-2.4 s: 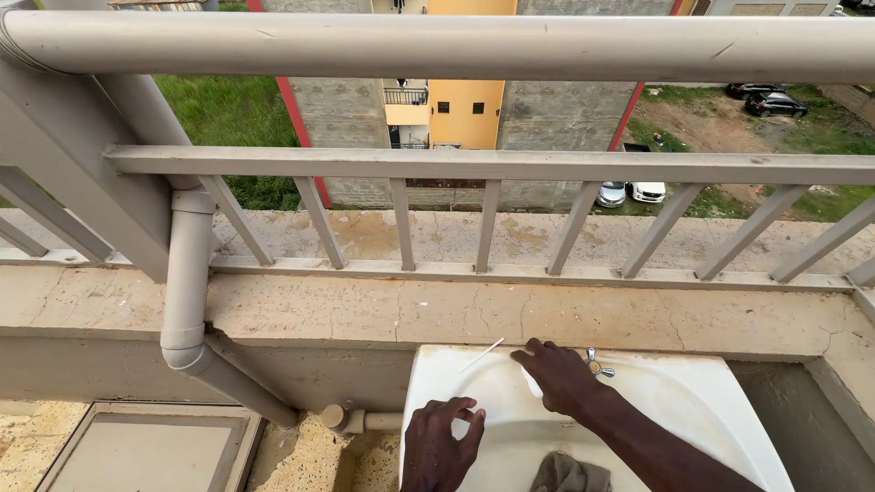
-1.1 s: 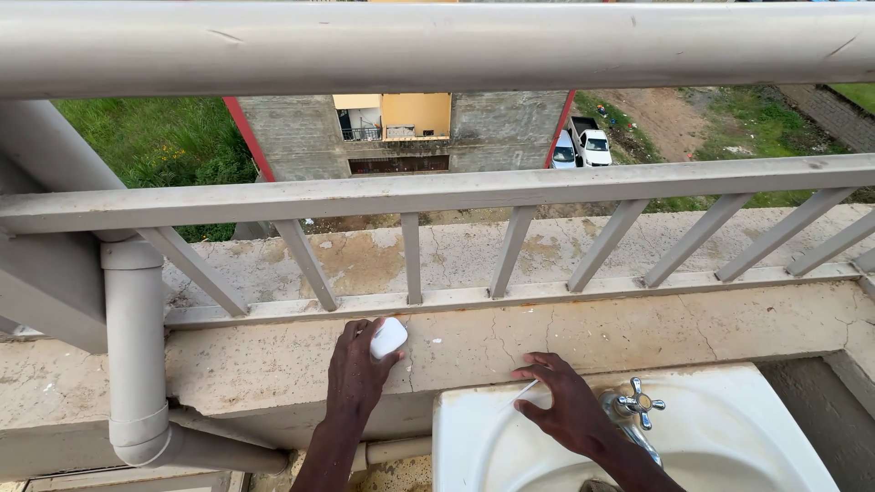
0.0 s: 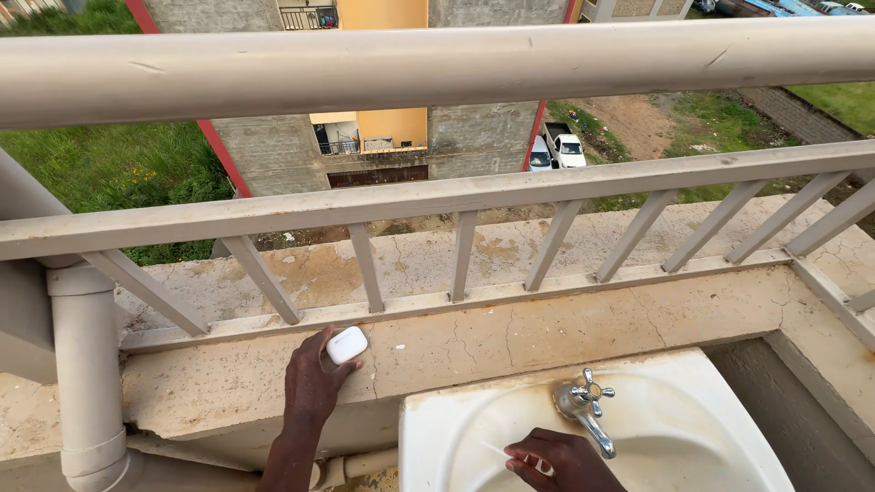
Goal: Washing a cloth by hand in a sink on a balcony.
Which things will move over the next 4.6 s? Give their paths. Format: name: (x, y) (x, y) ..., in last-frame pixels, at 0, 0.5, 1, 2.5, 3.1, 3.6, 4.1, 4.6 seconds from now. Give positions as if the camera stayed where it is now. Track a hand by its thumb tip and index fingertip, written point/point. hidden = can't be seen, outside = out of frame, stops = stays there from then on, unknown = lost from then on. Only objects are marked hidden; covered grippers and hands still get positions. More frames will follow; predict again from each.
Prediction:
white earbud case: (346, 344) (409, 373) stops
thin white cotton swab: (517, 458) (574, 473) hidden outside hidden hidden outside hidden
chrome cross tap handle: (592, 391) (592, 391) (570, 388) (568, 390) (564, 391) (559, 390) (564, 390) (573, 390)
left hand: (360, 364)/(333, 328) (570, 454)/(559, 446) (574, 461)/(593, 471) (589, 461)/(592, 450) (590, 453)/(592, 458) (587, 438)/(589, 436) (593, 443)/(594, 440) (594, 440)/(602, 446)
right hand: (510, 464)/(507, 459) (579, 489)/(575, 476) (561, 389)/(574, 381) (570, 412)/(567, 376) (568, 414)/(557, 381) (570, 407)/(553, 383) (584, 400)/(558, 384) (591, 398)/(564, 385)

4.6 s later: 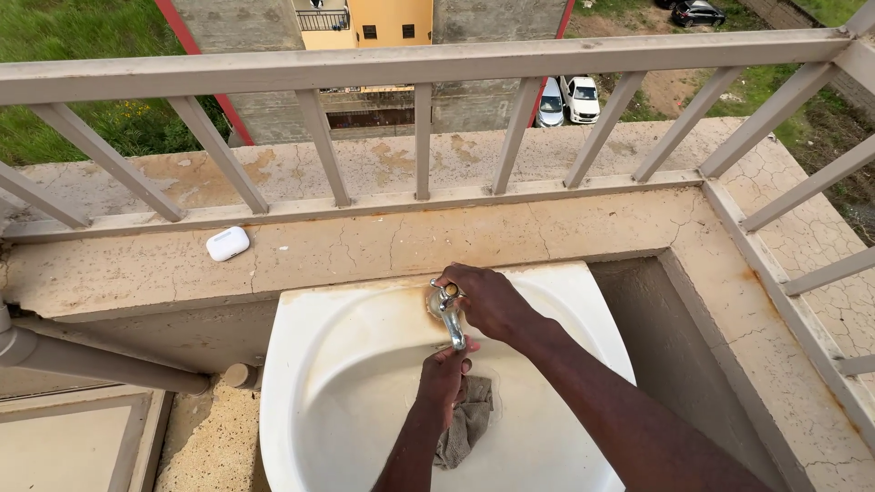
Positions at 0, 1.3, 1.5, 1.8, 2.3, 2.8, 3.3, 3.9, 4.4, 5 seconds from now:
thin white cotton swab: hidden (456, 396) (453, 386) (453, 392) (452, 402) (452, 411) (447, 421) (441, 412) (445, 399) (451, 383)
grey-brown cloth: (466, 420) (449, 468) (475, 423) (475, 402) (456, 398) (459, 409) (458, 405) (452, 397) (466, 396) (465, 410)
left hand: (469, 338)/(480, 346) (461, 357)/(469, 345) (465, 357)/(469, 360) (466, 357)/(474, 370) (452, 391)/(460, 372) (442, 388)/(449, 387) (455, 408)/(464, 385) (447, 393)/(457, 359) (455, 381)/(455, 362) (403, 356)/(453, 360)
right hand: (468, 299)/(441, 286) (458, 460)/(454, 445) (487, 403)/(476, 396) (474, 384)/(466, 372) (468, 392)/(452, 370) (457, 378)/(452, 379) (453, 384)/(447, 376) (445, 376)/(449, 362) (462, 358)/(459, 353) (445, 411)/(437, 413)

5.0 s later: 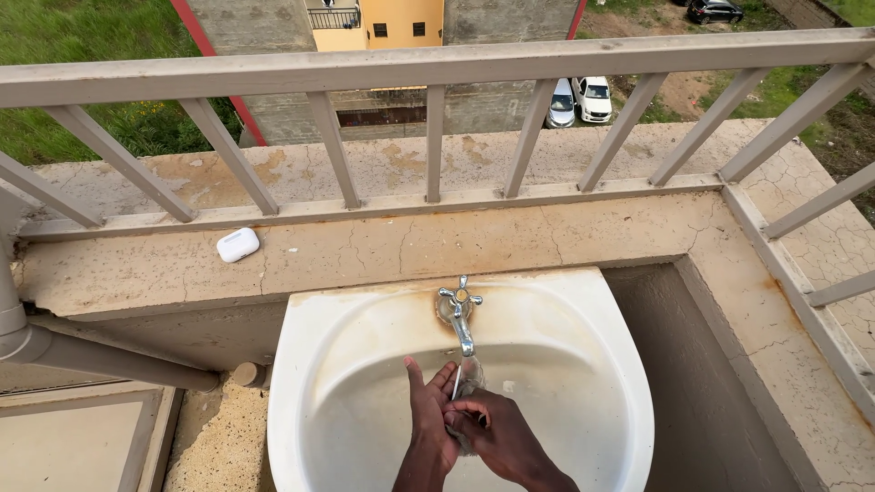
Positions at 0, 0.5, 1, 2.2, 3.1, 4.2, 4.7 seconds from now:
thin white cotton swab: (455, 387) hidden hidden (435, 370) (446, 372) hidden hidden
grey-brown cloth: (468, 417) (474, 406) (473, 416) (474, 413) (464, 400) (466, 412) (467, 412)
left hand: (407, 359)/(458, 363) (475, 387)/(474, 361) (468, 398)/(471, 366) (441, 371)/(451, 365) (448, 381)/(461, 370) (449, 378)/(469, 377) (451, 384)/(473, 389)
right hand: (449, 415)/(440, 417) (476, 363)/(470, 364) (472, 376)/(474, 382) (477, 368)/(470, 355) (467, 378)/(459, 356) (451, 367)/(455, 388) (457, 361)/(453, 383)

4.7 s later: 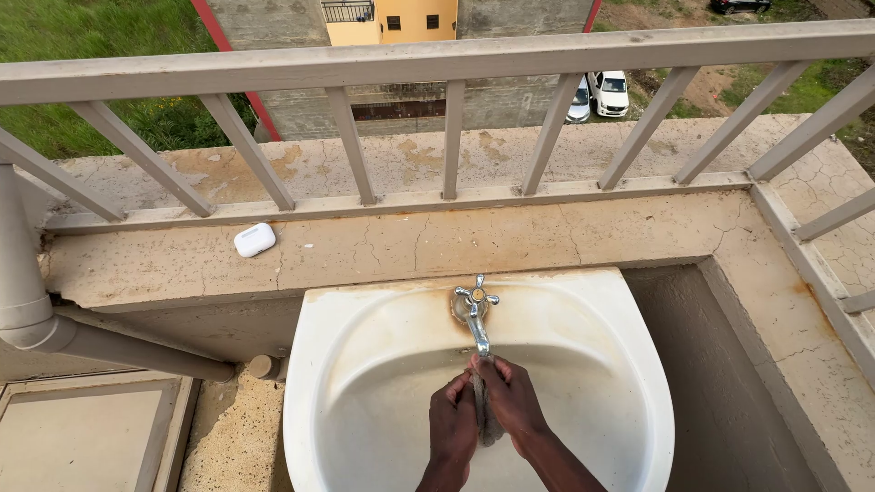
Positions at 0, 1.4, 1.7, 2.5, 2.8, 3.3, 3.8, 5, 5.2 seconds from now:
thin white cotton swab: hidden hidden hidden hidden hidden (485, 373) (470, 385) hidden hidden
grey-brown cloth: (485, 410) (482, 392) (472, 389) (484, 394) (477, 389) (488, 400) stops
left hand: (470, 381)/(492, 387) (473, 376)/(495, 381) (466, 375)/(486, 383) (473, 383)/(491, 390) (474, 381)/(494, 380) (487, 385)/(488, 370) (471, 386)/(489, 372) (484, 383)/(496, 369) (482, 382)/(486, 365)

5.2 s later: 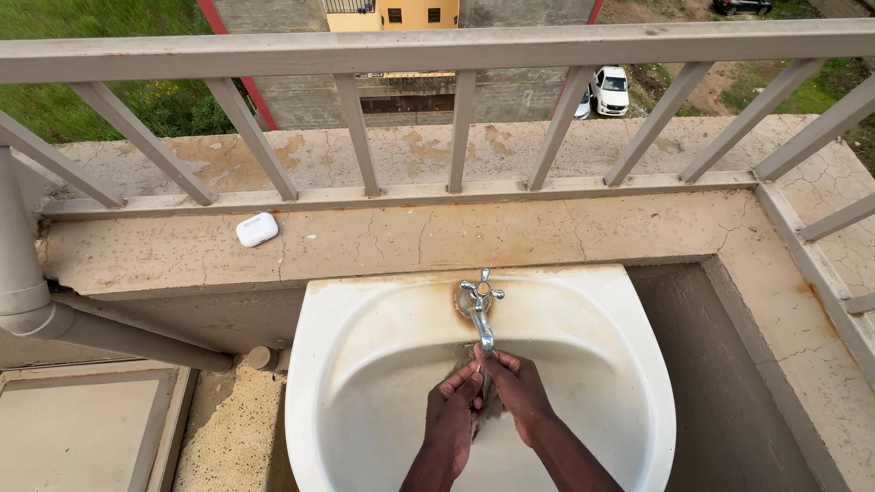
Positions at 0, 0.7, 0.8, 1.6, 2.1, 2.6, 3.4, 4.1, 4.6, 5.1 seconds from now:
thin white cotton swab: hidden (475, 374) (475, 372) (486, 386) (460, 368) (469, 359) (413, 266) (401, 268) stops
grey-brown cloth: (487, 399) (485, 398) (486, 396) (484, 384) (490, 413) (481, 397) (467, 394) (494, 398) stops
left hand: (480, 376)/(485, 359) (475, 380)/(484, 365) (474, 379)/(481, 362) (472, 374)/(481, 360) (464, 362)/(466, 351) (471, 366)/(489, 363) (395, 269)/(416, 260) (476, 361)/(480, 375) unknown
right hand: (474, 346)/(482, 378) (487, 350)/(479, 379) (483, 357)/(478, 377) (475, 353)/(470, 341) (479, 402)/(466, 393) (484, 359)/(480, 366) (484, 398)/(479, 382) (492, 364)/(502, 357) (505, 376)/(520, 389) (503, 379)/(523, 393)

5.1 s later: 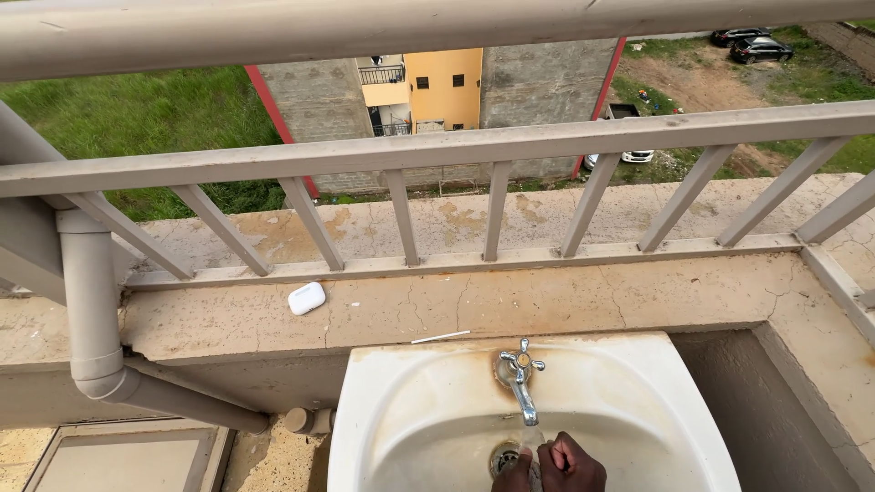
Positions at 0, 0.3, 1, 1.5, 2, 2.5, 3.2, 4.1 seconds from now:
grey-brown cloth: (535, 474) (528, 467) (527, 474) (515, 463) (506, 462) (478, 458) (494, 467) outside
left hand: (533, 458)/(532, 455) (513, 464)/(514, 431) (505, 455)/(473, 465) (458, 479)/(445, 469) (421, 470)/(424, 446) (522, 437)/(535, 457) (539, 473)/(546, 462) (534, 442)/(520, 482)
right hand: (543, 454)/(565, 471) (539, 448)/(556, 460) (553, 474)/(546, 450) (546, 437)/(540, 441) (567, 448)/(570, 437) (546, 461)/(551, 462) (563, 470)/(535, 473) (570, 463)/(584, 480)

